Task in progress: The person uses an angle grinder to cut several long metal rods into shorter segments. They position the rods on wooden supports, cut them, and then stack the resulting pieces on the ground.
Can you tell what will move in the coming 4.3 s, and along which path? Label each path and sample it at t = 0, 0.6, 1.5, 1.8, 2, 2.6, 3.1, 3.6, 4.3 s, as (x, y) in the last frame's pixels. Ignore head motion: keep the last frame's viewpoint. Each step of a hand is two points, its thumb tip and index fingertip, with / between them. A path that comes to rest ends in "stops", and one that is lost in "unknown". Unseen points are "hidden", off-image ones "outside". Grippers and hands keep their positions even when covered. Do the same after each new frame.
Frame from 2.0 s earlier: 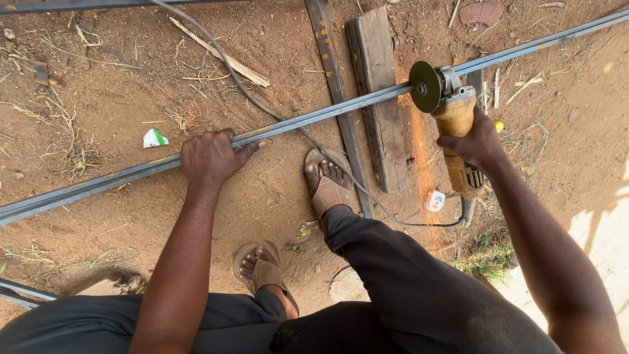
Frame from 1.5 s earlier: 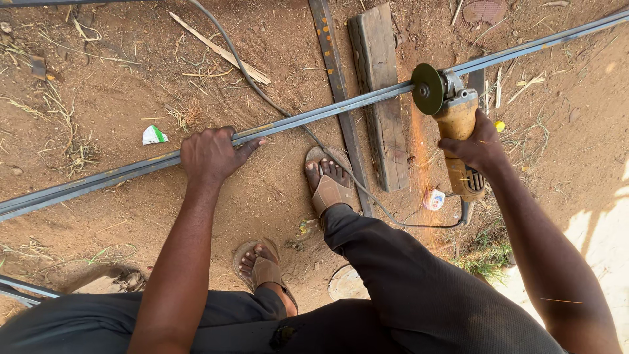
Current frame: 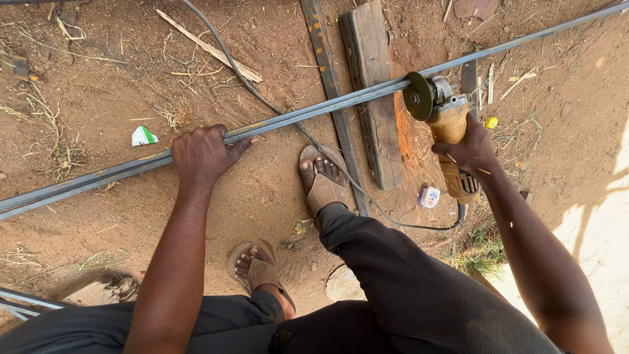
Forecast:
yellow angle grinder with green disc: (448, 128) (450, 126) (455, 109) (459, 106) (456, 102) (450, 109) (488, 86) (512, 131) (476, 81)
bundle of shorter steel rods: (182, 154) (182, 154) (184, 156) (182, 158) (178, 162) (171, 162) (140, 164) (46, 236) outside
left hand: (255, 143)/(220, 144) (254, 142)/(220, 143) (255, 143)/(222, 140) (254, 139)/(224, 143) (255, 141)/(227, 143) (250, 135)/(220, 132) (261, 129)/(238, 129) (164, 154)/(149, 162) outside/(24, 231)
right hand: (434, 148)/(449, 122) (435, 147)/(450, 121) (438, 133)/(457, 102) (443, 128)/(458, 99) (444, 124)/(461, 93) (436, 132)/(454, 102) (469, 105)/(467, 83) (499, 92)/(497, 56) (465, 68)/(457, 35)

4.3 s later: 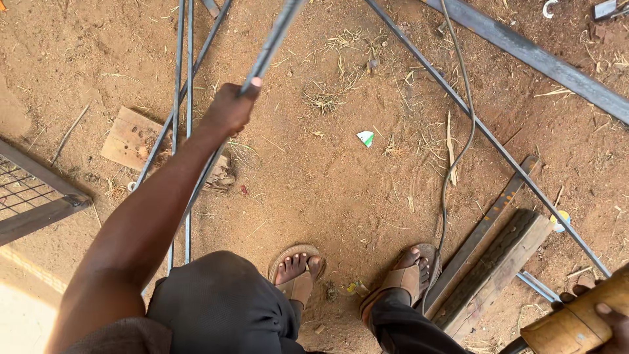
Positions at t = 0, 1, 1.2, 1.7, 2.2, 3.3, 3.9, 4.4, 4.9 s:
yellow angle grinder with green disc: (590, 315) (573, 326) (575, 320) (618, 337) outside outside outside outside outside
bundle of shorter steel rods: (241, 98) (185, 107) (203, 116) stops
single steel rod: hidden hidden (224, 118) (292, 159) (386, 138) (380, 136) stops
bundle of long steel rods: (539, 287) (539, 287) (539, 287) (539, 287) (539, 287) (539, 287) (539, 287) (500, 258) (498, 262)
left hand: (256, 83)/(249, 111) (192, 90)/(186, 107) (233, 127)/(227, 145) (335, 170)/(304, 175) (450, 173)/(436, 163) outside outside (504, 276)/(508, 261) (534, 284)/(520, 275)
right hand: (594, 301)/(590, 278) (583, 322)/(565, 303) (585, 325)/(580, 303) (591, 347)/(584, 321) outside outside outside outside outside

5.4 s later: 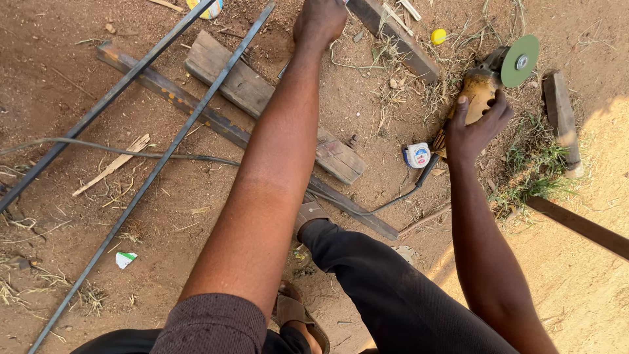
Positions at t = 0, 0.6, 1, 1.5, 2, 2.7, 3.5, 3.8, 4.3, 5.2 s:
yellow angle grinder with green disc: (478, 95) (413, 149) stops
bundle of long steel rods: (342, 3) (353, 0) (256, 88) (252, 102) (235, 125) (232, 131) (244, 105) (236, 115) (230, 124) (192, 165)
left hand: (337, 2)/(332, 6) (282, 70)/(282, 75) (160, 197)/(168, 200) (139, 208)/(142, 207) (135, 246)/(137, 247) (134, 251)/(141, 254) (192, 188)/(203, 183) (186, 183)/(192, 182) (189, 185)/(194, 180) (171, 187)/(175, 185)
right hand: (464, 99)/(499, 92) (303, 28)/(303, 12) (192, 175)/(190, 158) (195, 183)/(194, 168) (181, 191)/(193, 181) (192, 179)/(206, 173) (193, 178)/(201, 173) (192, 178)/(201, 174) (194, 178)/(204, 173) (180, 179)/(196, 171)

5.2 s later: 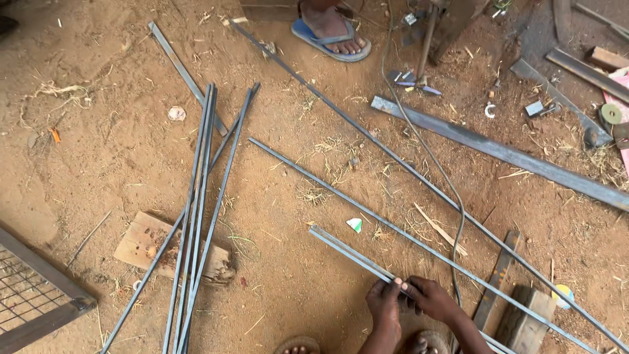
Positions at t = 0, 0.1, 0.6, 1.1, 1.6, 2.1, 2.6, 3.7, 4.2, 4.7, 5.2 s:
single steel rod: (418, 243) (418, 243) (418, 243) (418, 243) (455, 235) (439, 246) (454, 295) (438, 312) stops
bundle of long steel rods: (486, 339) (491, 345) outside outside outside outside outside (485, 341) stops
left hand: (397, 280)/(395, 280) (398, 280)/(395, 280) (395, 292)/(397, 302) (425, 294)/(426, 297) (395, 246)/(396, 242) (375, 257)/(372, 251) (414, 305)/(416, 303) (430, 308)/(429, 313) (430, 308)/(437, 307) (426, 307)/(433, 308) (429, 313)/(430, 305)
right hand: (403, 286)/(405, 294) (402, 286)/(405, 292) (421, 261)/(427, 254) (417, 253)/(422, 243) (416, 247)/(418, 246) (464, 310)/(468, 301) outside/(512, 350) outside outside outside outside

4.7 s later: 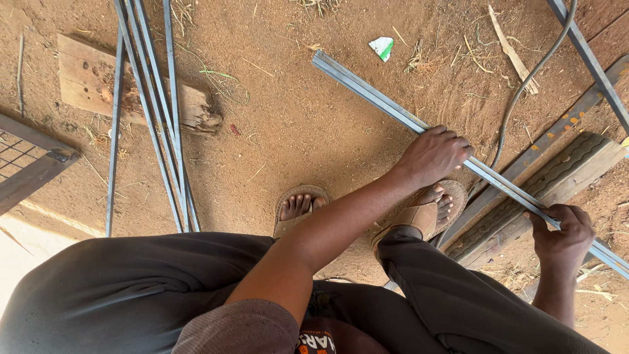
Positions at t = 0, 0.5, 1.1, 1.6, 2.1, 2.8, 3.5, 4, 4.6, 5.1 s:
yellow angle grinder with green disc: (568, 342) (568, 342) (568, 342) (568, 342) (568, 342) (568, 342) (568, 342) (568, 342) (539, 319) (579, 329)
single steel rod: (477, 169) (475, 171) (474, 169) (459, 154) (407, 112) (397, 113) (386, 108) (402, 117) (478, 165) (478, 165)
bundle of long steel rods: (511, 190) (509, 191) (510, 191) (518, 183) (521, 171) (505, 165) (485, 160) (501, 165) (535, 192) (535, 192)
left hand: (451, 149)/(459, 149) (453, 155)/(458, 146) (451, 151)/(449, 144) (465, 157)/(461, 145) (369, 86)/(357, 73) (342, 86)/(335, 73) (338, 86)/(337, 71) (356, 113)/(370, 76) (540, 282)/(549, 272) (534, 337)/(559, 304)
right hand: (535, 211)/(546, 216) (537, 211)/(547, 204) (532, 207)/(540, 209) (532, 198)/(546, 197) (455, 132)/(463, 136) (446, 140)/(462, 140) (439, 136)/(451, 137) (454, 146)/(477, 118) (539, 309)/(535, 326) (570, 317)/(568, 319)

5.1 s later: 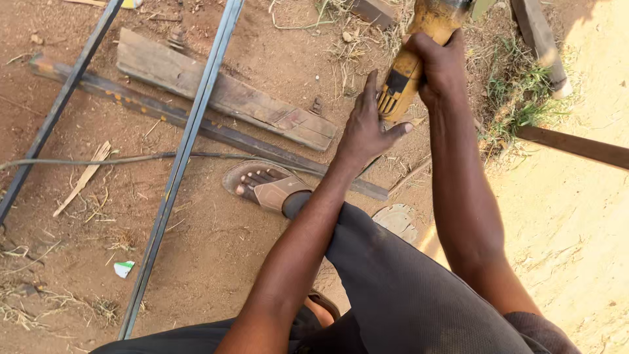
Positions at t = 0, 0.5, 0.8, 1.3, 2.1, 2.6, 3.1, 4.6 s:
yellow angle grinder with green disc: (428, 34) (416, 94) (397, 97) (366, 84) (344, 22) (342, 18) (346, 20) (341, 17)
single steel rod: (182, 162) (182, 162) (182, 162) (182, 162) (178, 201) (174, 206) (174, 206) (85, 207)
bundle of long steel rods: (210, 77) (210, 77) (210, 77) (210, 77) (232, 103) (229, 103) (229, 98) (221, 106)
left hand: (410, 124)/(374, 73) (391, 190)/(390, 141) (378, 195)/(378, 150) (379, 176)/(369, 138) (215, 126)/(207, 126) (213, 126)/(206, 127) (217, 128)/(205, 117) (214, 144)/(193, 134)
right hand: (410, 41)/(431, 22) (415, 106)/(397, 88) (395, 113)/(377, 93) (361, 101)/(348, 77) (350, 46)/(351, 10) (349, 46)/(351, 11) (351, 48)/(352, 14) (349, 47)/(349, 10)

